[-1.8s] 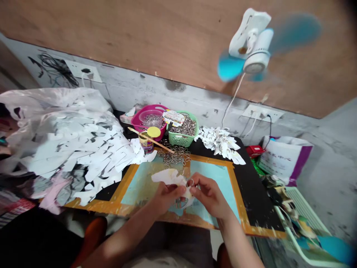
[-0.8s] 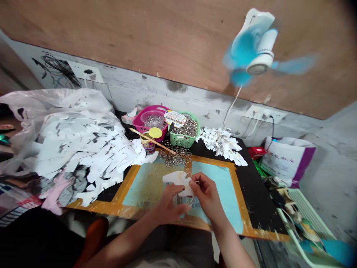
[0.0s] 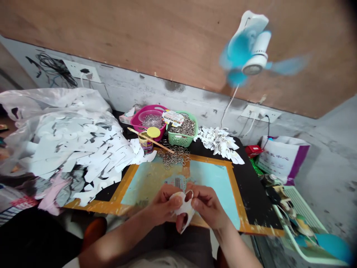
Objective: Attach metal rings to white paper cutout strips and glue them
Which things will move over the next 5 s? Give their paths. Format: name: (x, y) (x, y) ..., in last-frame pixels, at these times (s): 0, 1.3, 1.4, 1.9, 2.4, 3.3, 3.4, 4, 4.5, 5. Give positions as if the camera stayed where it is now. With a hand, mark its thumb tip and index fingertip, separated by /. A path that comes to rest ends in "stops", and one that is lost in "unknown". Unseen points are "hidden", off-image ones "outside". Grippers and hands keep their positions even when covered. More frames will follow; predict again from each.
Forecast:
white paper cutout strip: (185, 206) (183, 201) (184, 202) (183, 202) (187, 202) (186, 211) (186, 211) (184, 209) (185, 210) (189, 212)
metal ring: (189, 196) (191, 181) (190, 182) (187, 191) (188, 196) (189, 201) (189, 203) hidden hidden hidden
left hand: (180, 199)/(181, 217) (188, 191)/(179, 199) (188, 191)/(179, 199) (189, 196)/(183, 200) (189, 205)/(187, 210) (185, 205)/(186, 207) (185, 205)/(185, 206) (176, 209)/(184, 204) (179, 214)/(188, 204) (179, 218)/(186, 212)
right hand: (193, 201)/(195, 209) (195, 179)/(194, 179) (195, 180)/(196, 179) (191, 192)/(189, 194) (190, 190)/(190, 175) (195, 215)/(193, 202) (194, 214)/(193, 203) (192, 218)/(187, 210) (191, 218)/(189, 208) (208, 206)/(204, 202)

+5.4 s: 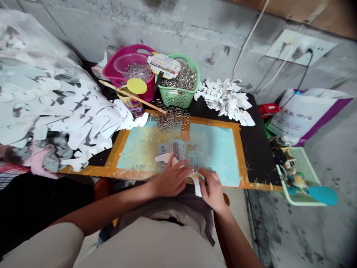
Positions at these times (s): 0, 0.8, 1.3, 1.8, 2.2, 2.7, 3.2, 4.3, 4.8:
white paper cutout strip: (190, 173) (193, 177) (193, 178) (194, 177) (195, 178) (194, 175) (195, 178) (194, 180) (188, 184)
left hand: (184, 179)/(193, 172) (195, 174)/(195, 171) (193, 172)/(193, 174) (196, 174)/(194, 173) (192, 174)/(192, 175) (189, 183)/(194, 179) (194, 173)/(194, 161) (192, 173)/(187, 177) (188, 168)/(186, 179)
right hand: (202, 180)/(198, 171) (199, 174)/(197, 177) (200, 176)/(197, 174) (201, 174)/(199, 176) (202, 177)/(197, 174) (213, 172)/(208, 170) (201, 174)/(203, 178) (195, 177)/(194, 181) (198, 181)/(189, 180)

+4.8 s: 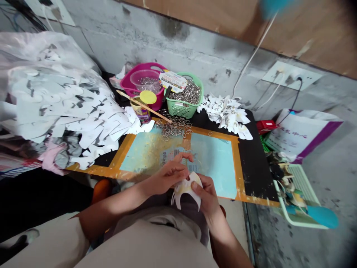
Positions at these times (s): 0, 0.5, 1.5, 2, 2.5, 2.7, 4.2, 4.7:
white paper cutout strip: (187, 188) (190, 186) (197, 170) (193, 176) (194, 173) (194, 173) (234, 173) (241, 131)
left hand: (189, 172)/(186, 184) (190, 173)/(185, 186) (187, 170)/(186, 174) (189, 165)/(186, 177) stops
right hand: (197, 186)/(189, 185) (195, 179)/(193, 184) (192, 172)/(190, 167) (200, 178)/(194, 172) (196, 168)/(195, 167) (198, 168)/(196, 169) (219, 174)/(218, 168) (260, 127)/(265, 121)

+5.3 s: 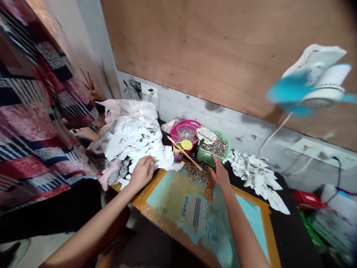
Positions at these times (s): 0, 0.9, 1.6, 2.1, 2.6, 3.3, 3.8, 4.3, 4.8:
white paper cutout strip: hidden hidden (184, 208) (188, 214) (191, 216) (193, 211) stops
long wooden glue brush: (185, 153) (196, 145) (204, 146) (219, 168) (232, 210) (230, 223) (221, 219) (218, 229) (218, 232)
right hand: (210, 167)/(212, 157) (199, 143)/(198, 145) (212, 138)/(206, 145) (243, 170)/(236, 177) (257, 219)/(252, 219) (239, 227)/(236, 227) (224, 222)/(221, 218) (220, 232)/(214, 226) (221, 236)/(214, 231)

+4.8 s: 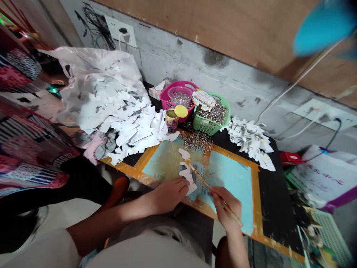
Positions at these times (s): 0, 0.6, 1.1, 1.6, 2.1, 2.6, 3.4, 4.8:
long wooden glue brush: (214, 192) (211, 197) (217, 195) (224, 202) (233, 199) (226, 182) (230, 185) (239, 202)
left hand: (182, 195)/(187, 194) (183, 181)/(186, 174) (185, 184)/(186, 173) (186, 185)/(185, 172) (184, 192)/(186, 169) (184, 194)/(186, 170) (184, 197)/(186, 170) (184, 197)/(186, 170)
right hand: (216, 195)/(210, 192) (214, 202)/(207, 197) (213, 196)/(213, 191) (215, 197)/(212, 196) (219, 192)/(217, 194) (220, 182)/(218, 182) (221, 183)/(219, 185) (230, 196)/(226, 199)

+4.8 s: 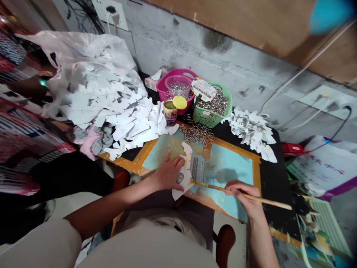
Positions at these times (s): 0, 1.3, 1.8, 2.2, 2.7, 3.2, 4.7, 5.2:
long wooden glue brush: (240, 194) (227, 176) (224, 176) (228, 176) (225, 170) (223, 163) (184, 99) (216, 121)
left hand: (184, 190)/(186, 164) (184, 190)/(186, 162) (184, 190)/(186, 162) (184, 190)/(186, 163) (184, 190)/(186, 163) (183, 191)/(186, 162) (183, 180)/(186, 159) (184, 179)/(185, 157)
right hand: (231, 188)/(227, 191) (221, 172)/(220, 169) (220, 175)/(219, 175) (219, 173)/(218, 175) (219, 166)/(218, 168) (216, 159)/(216, 162) (172, 92)/(179, 104) (213, 112)/(213, 120)

